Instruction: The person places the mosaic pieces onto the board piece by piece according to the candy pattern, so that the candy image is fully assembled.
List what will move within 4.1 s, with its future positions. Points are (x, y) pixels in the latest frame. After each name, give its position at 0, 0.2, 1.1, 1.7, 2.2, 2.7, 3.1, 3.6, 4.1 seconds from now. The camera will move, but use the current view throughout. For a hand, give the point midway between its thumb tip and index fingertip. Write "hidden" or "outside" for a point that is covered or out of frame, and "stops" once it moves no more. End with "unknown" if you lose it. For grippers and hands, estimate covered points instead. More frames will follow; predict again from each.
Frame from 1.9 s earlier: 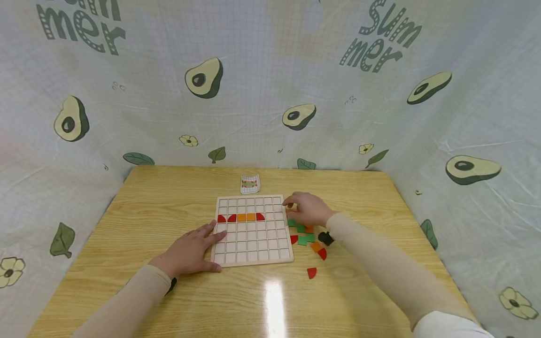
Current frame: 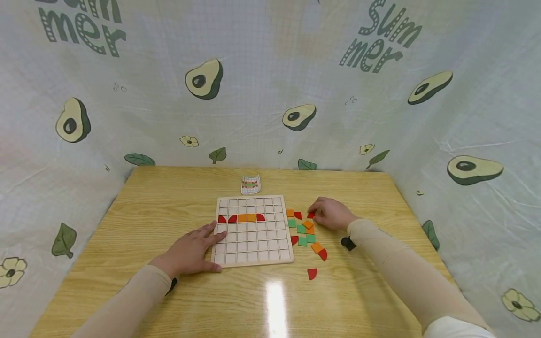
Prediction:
red quarter-circle tile: (311, 215) (312, 215) (312, 211) (281, 209) (270, 215) stops
right hand: (315, 217) (315, 217) (315, 214) (282, 211) (271, 217) (271, 219) (272, 218) (275, 219) (304, 227)

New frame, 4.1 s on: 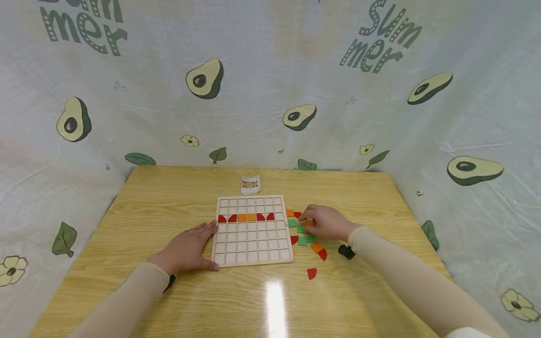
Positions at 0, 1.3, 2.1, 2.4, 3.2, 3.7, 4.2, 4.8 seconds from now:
orange square tile: (308, 223) (306, 226) (307, 225) (305, 223) (245, 228) (228, 229) (224, 228) (221, 228)
right hand: (304, 227) (309, 228) (309, 229) (306, 226) (245, 229) (227, 231) (224, 230) (224, 228)

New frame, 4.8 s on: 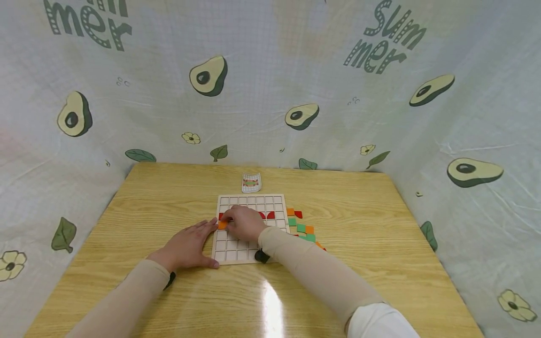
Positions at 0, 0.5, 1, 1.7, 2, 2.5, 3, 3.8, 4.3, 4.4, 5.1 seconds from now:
green square tile: (301, 228) (301, 228) (301, 228) (301, 228) (301, 228) (301, 227) (301, 225) (283, 216) (241, 222) (236, 223) (232, 224)
right hand: (224, 225) (227, 226) (284, 222) (305, 230) (304, 231) (303, 231) (303, 230) (284, 218) (241, 224) (236, 225) (230, 228)

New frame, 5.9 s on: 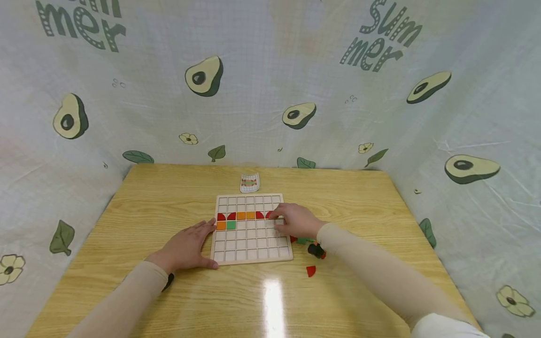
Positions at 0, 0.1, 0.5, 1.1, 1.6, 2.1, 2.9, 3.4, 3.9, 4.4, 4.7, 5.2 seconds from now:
green square tile: (301, 240) (301, 240) (301, 240) (301, 237) (301, 235) (301, 229) (279, 222) (249, 223) (241, 225) stops
right hand: (273, 227) (283, 229) (306, 239) (302, 241) (303, 239) (303, 234) (280, 225) (248, 226) (240, 228) (240, 227) (253, 224) (303, 229)

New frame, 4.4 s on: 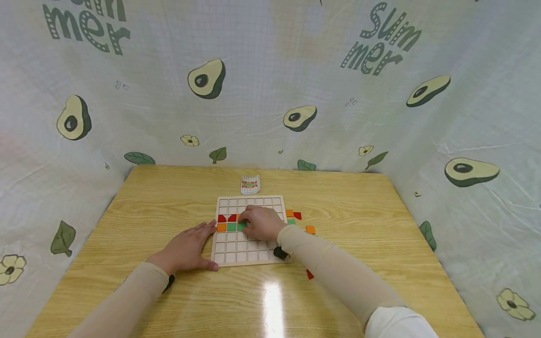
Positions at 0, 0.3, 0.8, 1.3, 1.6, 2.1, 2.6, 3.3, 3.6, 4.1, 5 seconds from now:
green square tile: (310, 238) (310, 238) (310, 238) (311, 238) (311, 239) (310, 238) (310, 239) (307, 234) (301, 229) (265, 222) (251, 225)
right hand: (240, 229) (254, 226) (303, 231) (315, 243) (313, 242) (312, 242) (312, 243) (309, 237) (301, 232) (265, 225) (252, 227)

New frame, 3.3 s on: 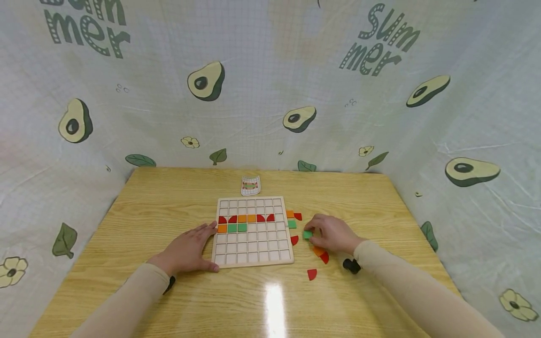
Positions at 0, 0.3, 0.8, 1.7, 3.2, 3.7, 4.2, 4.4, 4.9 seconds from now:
green square tile: (308, 235) (301, 230) (266, 223) (252, 226) stops
right hand: (310, 238) (302, 233) (265, 226) (253, 229) (294, 227) (293, 227) (295, 228) (296, 227) (301, 225)

